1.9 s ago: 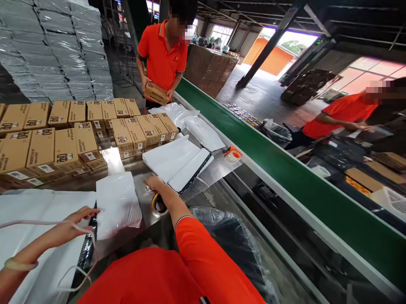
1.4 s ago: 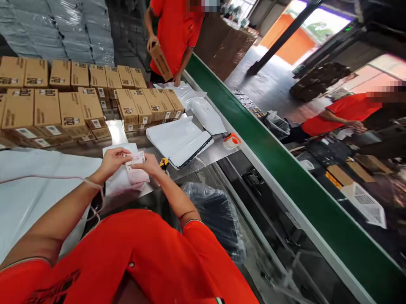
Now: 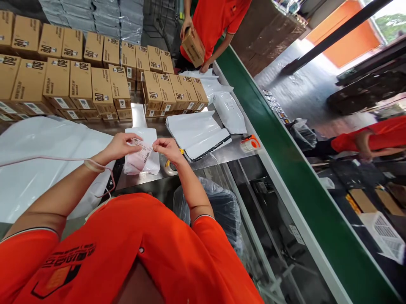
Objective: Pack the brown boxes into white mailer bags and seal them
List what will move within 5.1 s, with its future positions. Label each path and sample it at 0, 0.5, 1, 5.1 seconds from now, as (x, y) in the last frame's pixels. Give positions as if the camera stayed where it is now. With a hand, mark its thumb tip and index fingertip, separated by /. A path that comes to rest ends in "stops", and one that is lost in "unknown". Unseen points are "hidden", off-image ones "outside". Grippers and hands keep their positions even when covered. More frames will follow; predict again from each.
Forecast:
small packed white mailer parcel: (143, 150) (143, 150) (143, 150) (111, 143)
printed shipping label: (138, 156) (148, 157) (146, 171) (98, 127)
left hand: (146, 150)/(141, 143) (149, 152)/(146, 154) (144, 158)/(136, 156) (93, 166)/(87, 152)
right hand: (151, 147)/(153, 150) (147, 151)/(149, 153) (148, 168)/(147, 158) (136, 157)/(138, 148)

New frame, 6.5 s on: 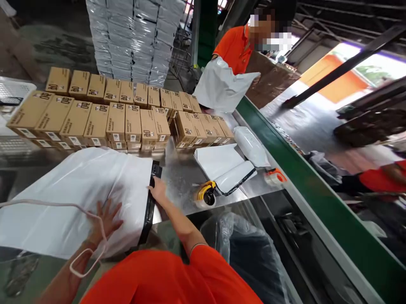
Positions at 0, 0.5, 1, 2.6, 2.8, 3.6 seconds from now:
brown cardboard box: (161, 125) (164, 123) (168, 130) (166, 201) (162, 203) (175, 210)
brown cardboard box: (160, 145) (165, 142) (170, 149) (182, 173) stops
left hand: (120, 218)/(120, 204) (118, 224)/(116, 208) (117, 224)/(114, 209) (99, 204)/(91, 199) (76, 200)/(73, 210) (145, 214)/(145, 213)
right hand: (148, 186)/(152, 176) (153, 145)/(168, 141) (164, 152)/(177, 145) (166, 217)/(172, 195) (163, 222)/(166, 200) (169, 214)/(179, 192)

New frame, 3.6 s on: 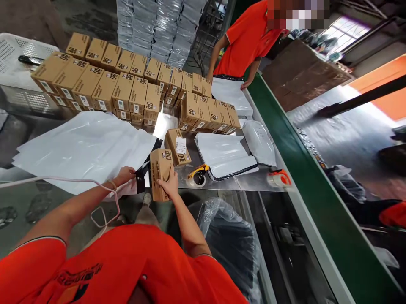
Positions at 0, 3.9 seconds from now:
large white mailer bag: (89, 152) (133, 147)
left hand: (137, 176)/(137, 176) (109, 180)/(108, 187)

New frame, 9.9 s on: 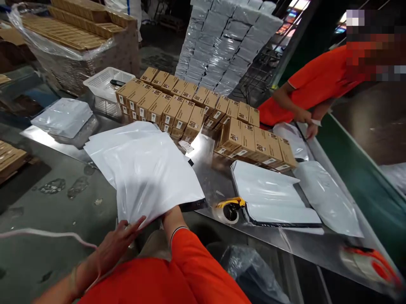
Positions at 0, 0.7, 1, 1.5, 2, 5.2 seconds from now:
large white mailer bag: (155, 173) (151, 178) (150, 177) (148, 178) (151, 188) hidden
left hand: (122, 237)/(143, 226) (118, 234)/(121, 237) (121, 225)/(119, 231) (110, 234)/(108, 236) (117, 255)/(117, 253) unknown

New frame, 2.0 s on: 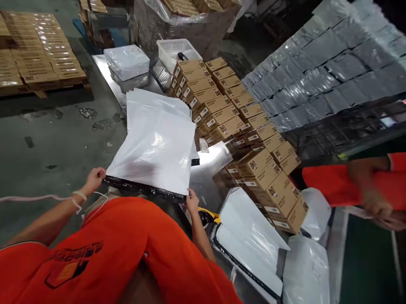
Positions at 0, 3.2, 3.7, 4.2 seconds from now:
large white mailer bag: (155, 152) hidden (163, 134) (164, 133)

